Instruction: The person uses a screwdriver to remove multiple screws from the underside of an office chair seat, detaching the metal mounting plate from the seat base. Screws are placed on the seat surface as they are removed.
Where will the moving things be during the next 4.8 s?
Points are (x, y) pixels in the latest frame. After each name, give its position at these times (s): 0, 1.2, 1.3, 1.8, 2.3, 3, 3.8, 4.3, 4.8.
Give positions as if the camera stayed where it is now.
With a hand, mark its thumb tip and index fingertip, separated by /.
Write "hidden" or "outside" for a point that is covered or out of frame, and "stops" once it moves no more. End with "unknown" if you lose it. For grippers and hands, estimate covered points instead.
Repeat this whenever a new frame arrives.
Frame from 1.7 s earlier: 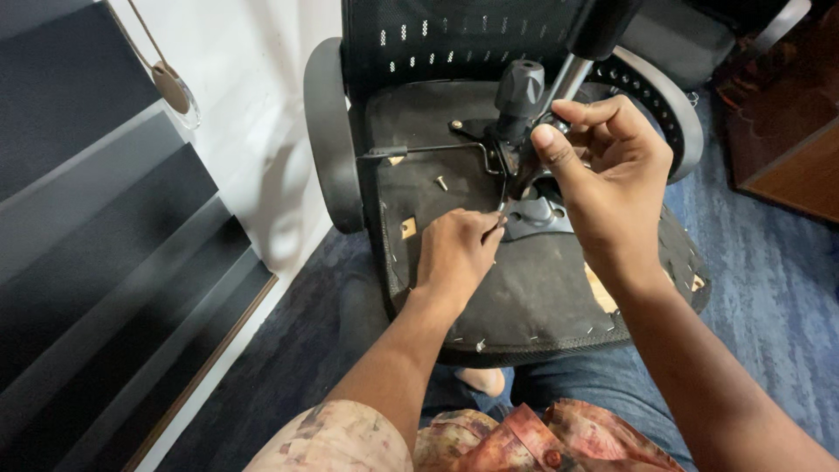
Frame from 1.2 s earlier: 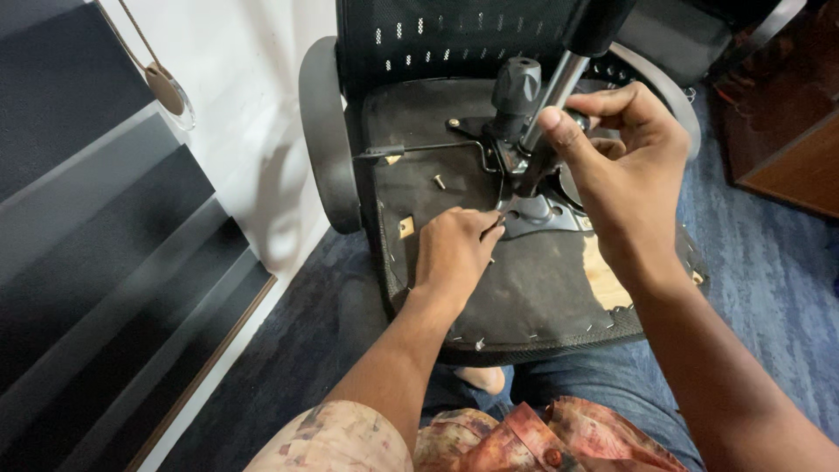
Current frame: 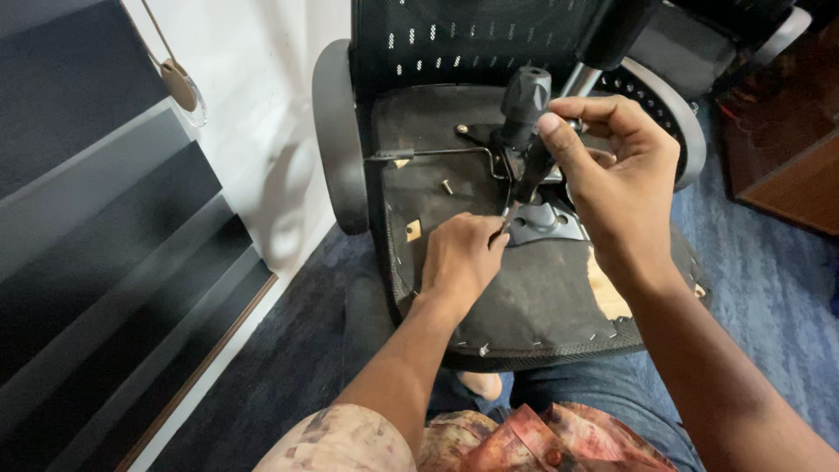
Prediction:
black-handled screwdriver: (536, 167) (548, 167) (549, 165) (546, 163) (547, 168) (555, 159) (552, 156) (560, 148) (559, 146)
left hand: (507, 234)/(501, 228) (509, 236)/(499, 224) (507, 236)/(496, 231) (506, 234)/(501, 226) (502, 236)/(501, 222) (502, 236)/(495, 224) (500, 235)/(492, 225) (506, 238)/(497, 223) (504, 243)/(500, 204)
right hand: (550, 124)/(554, 113) (569, 119)/(578, 112) (566, 115)/(573, 105) (568, 118)/(573, 109) (573, 123)/(578, 116) (591, 123)/(592, 112) (575, 116)/(582, 107) (597, 107)/(605, 87) (598, 108)/(607, 91)

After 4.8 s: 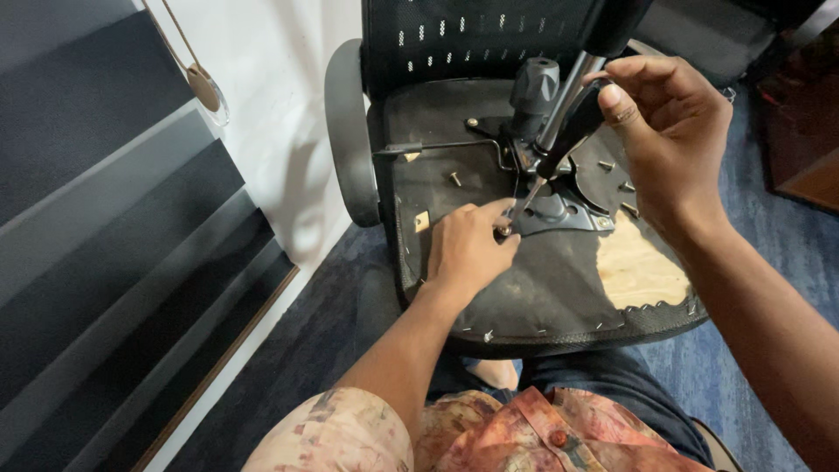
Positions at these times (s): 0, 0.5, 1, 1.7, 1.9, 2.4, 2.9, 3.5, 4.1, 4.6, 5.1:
black-handled screwdriver: (568, 138) (597, 150) (605, 147) (665, 156) (676, 147) (696, 143) (695, 148) (686, 152) (693, 155) (693, 145) (684, 147)
left hand: (516, 237)/(512, 198) (509, 227)/(514, 211) (508, 226)/(511, 213) (513, 226)/(515, 212) (511, 227)/(520, 210) (511, 226)/(515, 215) (535, 230)/(541, 222) (621, 215)/(619, 211) (614, 220)/(612, 215) (623, 223)/(611, 223) (621, 223)/(611, 218)
right hand: (607, 98)/(616, 81) (637, 100)/(644, 84) (636, 117)/(641, 90) (703, 119)/(716, 97) (707, 111)/(735, 74) (727, 94)/(763, 79) (716, 103)/(762, 90) (711, 100)/(755, 112) (725, 105)/(766, 115) (730, 92)/(749, 85) (725, 93)/(737, 89)

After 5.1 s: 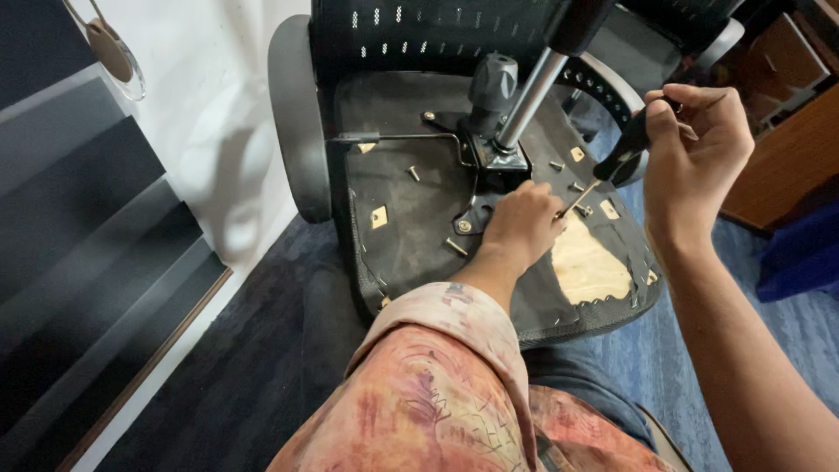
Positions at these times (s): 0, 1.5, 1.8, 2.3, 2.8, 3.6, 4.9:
black-handled screwdriver: (623, 151) (642, 160) (644, 158) (644, 153) (644, 154) (644, 161) (640, 153)
left hand: (564, 222)/(554, 218) (564, 226)/(573, 209) (566, 222)/(571, 208) (563, 220)/(571, 209) (565, 220)/(570, 210) (564, 222)/(564, 213) (565, 225)/(562, 217)
right hand: (658, 101)/(668, 98) (691, 105)/(698, 113) (681, 115)/(696, 113) (692, 113)/(697, 110) (691, 108)/(691, 106) (688, 96)/(697, 108) (681, 107)/(697, 104)

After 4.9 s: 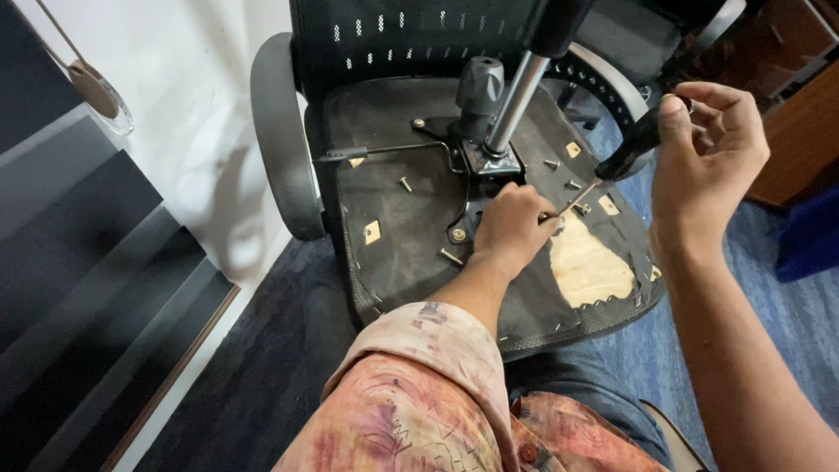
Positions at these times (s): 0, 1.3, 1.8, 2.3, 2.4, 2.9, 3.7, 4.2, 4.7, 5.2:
right hand: (666, 100)/(682, 96) (671, 99)/(677, 101) (665, 105)/(680, 109) (659, 97)/(668, 89) (672, 107)/(684, 98) (681, 108)/(695, 102) (659, 97)/(682, 90) (660, 99)/(686, 106) (686, 107)/(696, 97) (681, 104)/(690, 102)

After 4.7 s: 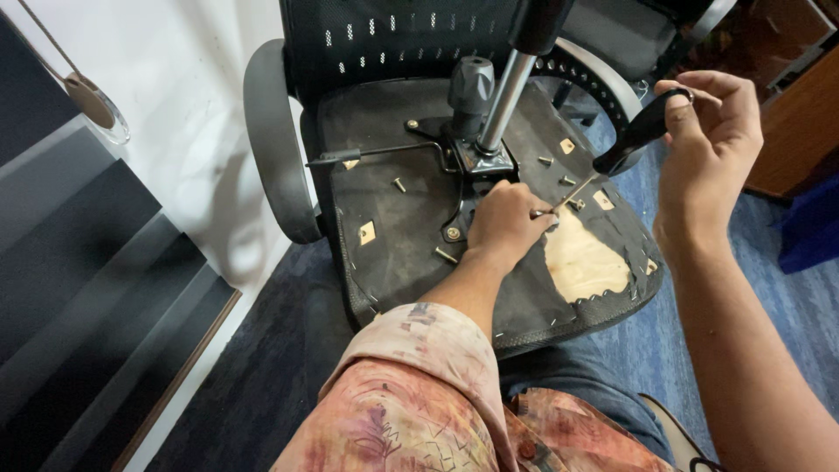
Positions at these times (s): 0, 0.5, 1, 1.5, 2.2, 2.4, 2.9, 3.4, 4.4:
right hand: (678, 98)/(688, 87) (672, 95)/(681, 92) (665, 92)/(675, 85) (670, 93)/(681, 88) (678, 94)/(682, 88) (668, 93)/(680, 104) (656, 97)/(669, 87) (662, 83)/(673, 86) (670, 90)/(676, 90)

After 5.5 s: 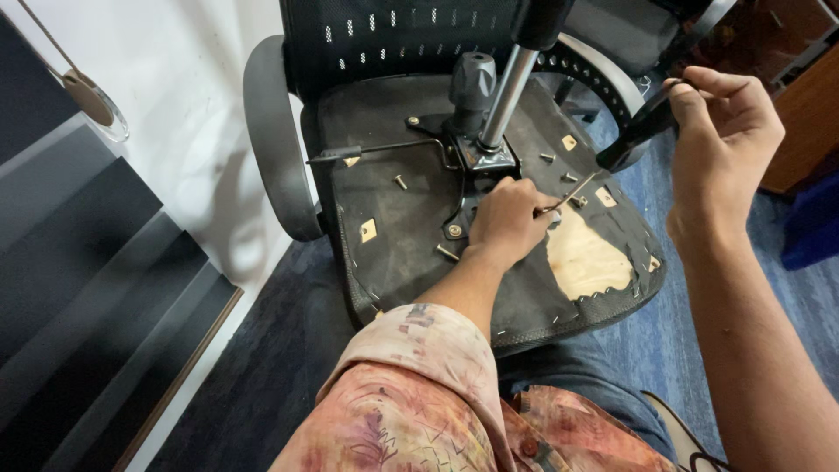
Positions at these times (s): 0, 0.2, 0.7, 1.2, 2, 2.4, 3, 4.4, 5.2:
right hand: (680, 82)/(687, 78) (658, 87)/(668, 84) (661, 84)/(679, 86) (669, 88)/(685, 86) (671, 88)/(678, 74) (665, 81)/(680, 74) (662, 87)/(676, 86) (683, 87)/(685, 78) (673, 89)/(682, 81)

